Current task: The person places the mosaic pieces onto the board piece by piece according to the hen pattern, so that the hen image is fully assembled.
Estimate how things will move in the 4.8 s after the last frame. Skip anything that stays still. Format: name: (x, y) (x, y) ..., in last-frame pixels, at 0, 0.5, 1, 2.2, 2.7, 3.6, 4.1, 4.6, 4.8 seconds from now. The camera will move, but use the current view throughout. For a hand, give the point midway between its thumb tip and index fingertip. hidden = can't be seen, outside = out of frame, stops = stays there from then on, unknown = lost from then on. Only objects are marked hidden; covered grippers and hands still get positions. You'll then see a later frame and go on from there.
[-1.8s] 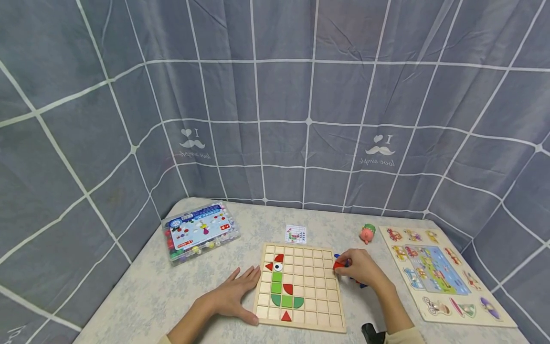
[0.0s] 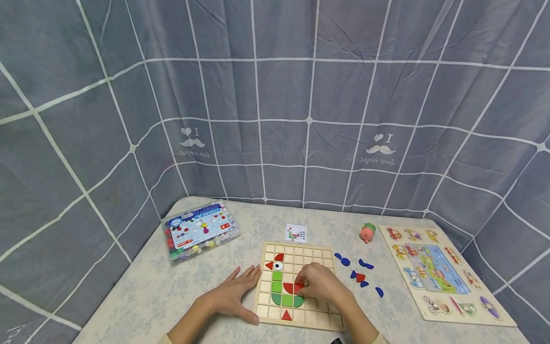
red quarter-circle mosaic piece: (360, 278) (360, 278) (360, 278) hidden (360, 277) (361, 276) (361, 276) (349, 275) (339, 278)
right hand: (294, 293) (294, 294) (294, 293) (342, 279) (356, 279) (356, 281) (356, 281) (344, 281) (334, 284)

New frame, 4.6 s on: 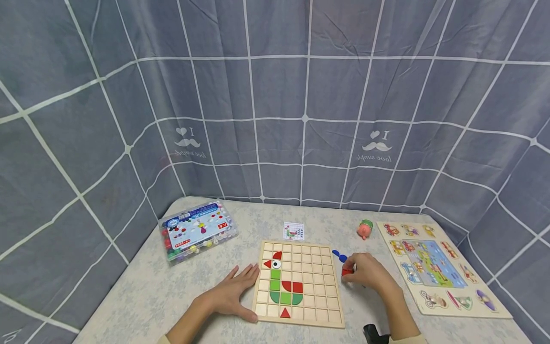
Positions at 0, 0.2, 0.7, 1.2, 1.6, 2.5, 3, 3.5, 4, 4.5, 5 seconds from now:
red quarter-circle mosaic piece: (347, 271) (337, 275) (315, 282) (309, 287) stops
right hand: (342, 278) (332, 281) (310, 289) (303, 293) (303, 292) (310, 287) (345, 272) stops

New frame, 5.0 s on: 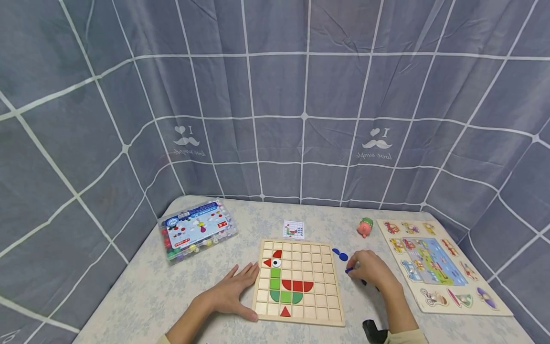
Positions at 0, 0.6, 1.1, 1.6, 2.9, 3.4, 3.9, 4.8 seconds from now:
blue semicircle mosaic piece: (350, 269) (319, 272) (308, 276) stops
right hand: (347, 274) (317, 277) (305, 281) (306, 279) (307, 281) (307, 281) (307, 281) (339, 264)

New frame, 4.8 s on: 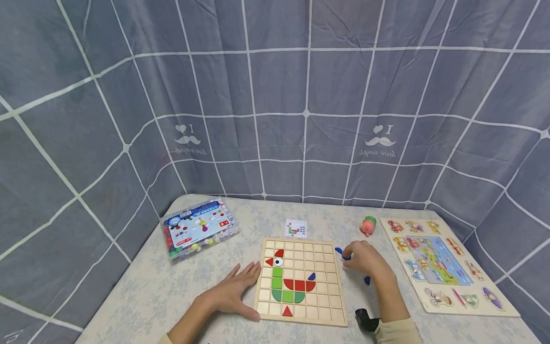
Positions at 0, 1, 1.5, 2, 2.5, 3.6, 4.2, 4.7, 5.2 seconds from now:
blue semicircle mosaic piece: hidden (360, 257) (359, 258) (355, 255) (331, 259) (321, 267) stops
right hand: (342, 263) (357, 261) (357, 262) (353, 260) (328, 263) (319, 272) (319, 270) (319, 270) (324, 266)

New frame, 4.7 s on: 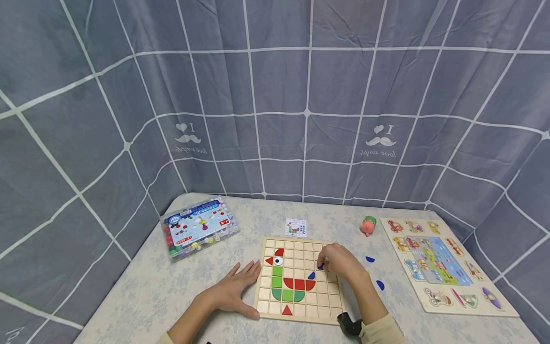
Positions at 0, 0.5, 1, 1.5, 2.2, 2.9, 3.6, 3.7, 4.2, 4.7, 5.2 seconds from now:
blue semicircle mosaic piece: (346, 256) (346, 256) (346, 256) (345, 254) (348, 259) (348, 262) (332, 264) (330, 267) (322, 276) stops
right hand: (319, 269) (324, 265) (339, 257) (343, 257) (348, 263) (347, 266) (332, 269) (329, 271) (322, 280) stops

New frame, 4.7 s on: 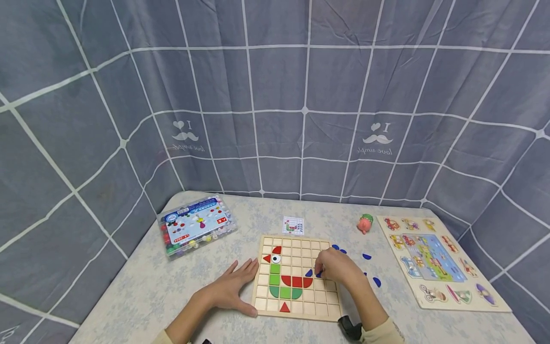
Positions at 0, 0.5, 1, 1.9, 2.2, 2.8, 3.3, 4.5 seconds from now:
right hand: (319, 277) (319, 278) (318, 276) (340, 254) (339, 255) (339, 256) (338, 259) (340, 264)

